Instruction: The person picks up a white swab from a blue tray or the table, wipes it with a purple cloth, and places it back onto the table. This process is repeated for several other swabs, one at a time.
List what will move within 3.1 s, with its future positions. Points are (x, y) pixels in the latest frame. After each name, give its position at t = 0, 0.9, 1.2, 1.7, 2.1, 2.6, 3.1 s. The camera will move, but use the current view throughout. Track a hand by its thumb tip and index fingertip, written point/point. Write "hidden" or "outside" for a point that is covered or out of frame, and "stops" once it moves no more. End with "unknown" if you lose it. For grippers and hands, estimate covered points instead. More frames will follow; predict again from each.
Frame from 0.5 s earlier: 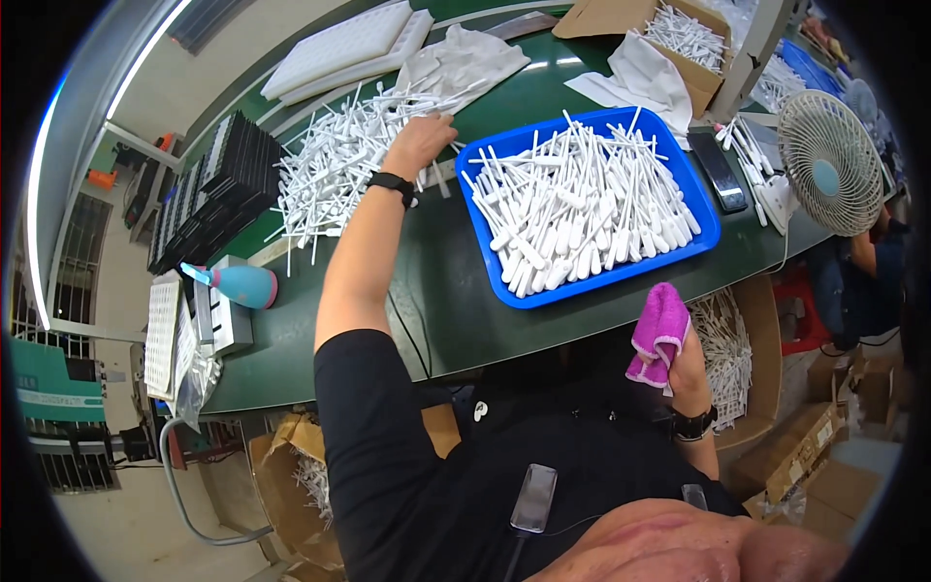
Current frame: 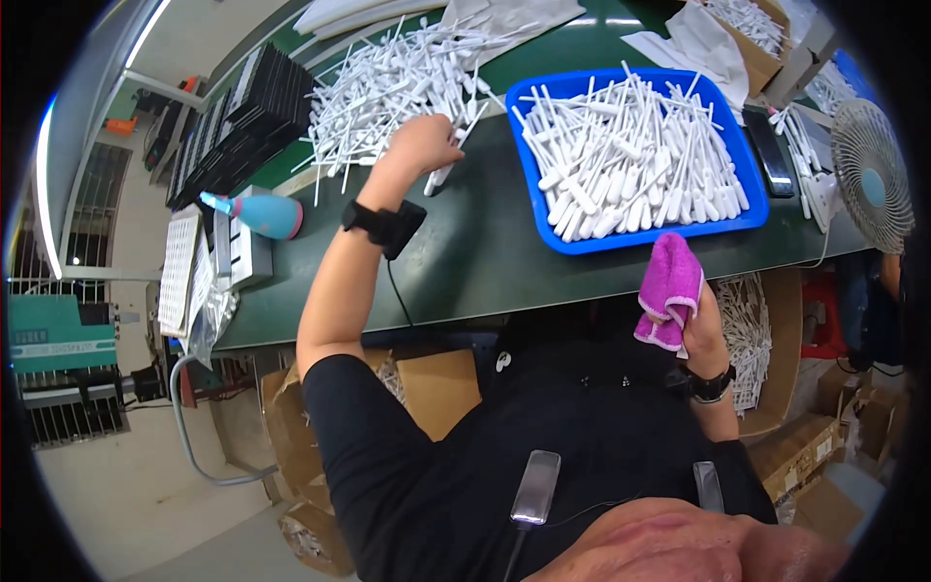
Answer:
purple cloth: (669, 291) (669, 284) (675, 289) (657, 253) (682, 257) (663, 304) (709, 315)
white swab: (442, 157) (450, 160) (479, 171) (648, 247) (673, 258) (666, 262) (717, 255)
white swab: (460, 145) (474, 160) stops
left hand: (457, 151)/(442, 152) (448, 186)/(464, 189) (470, 195)/(490, 198) (615, 278)/(619, 293) (660, 300)/(650, 295) (684, 231)/(681, 258) (729, 182)/(726, 210)
right hand: (688, 267)/(663, 251) (688, 258)/(661, 250) (696, 264)/(667, 250) (696, 239)/(673, 218) (703, 253)/(689, 233) (664, 290)/(646, 281) (719, 291)/(695, 278)

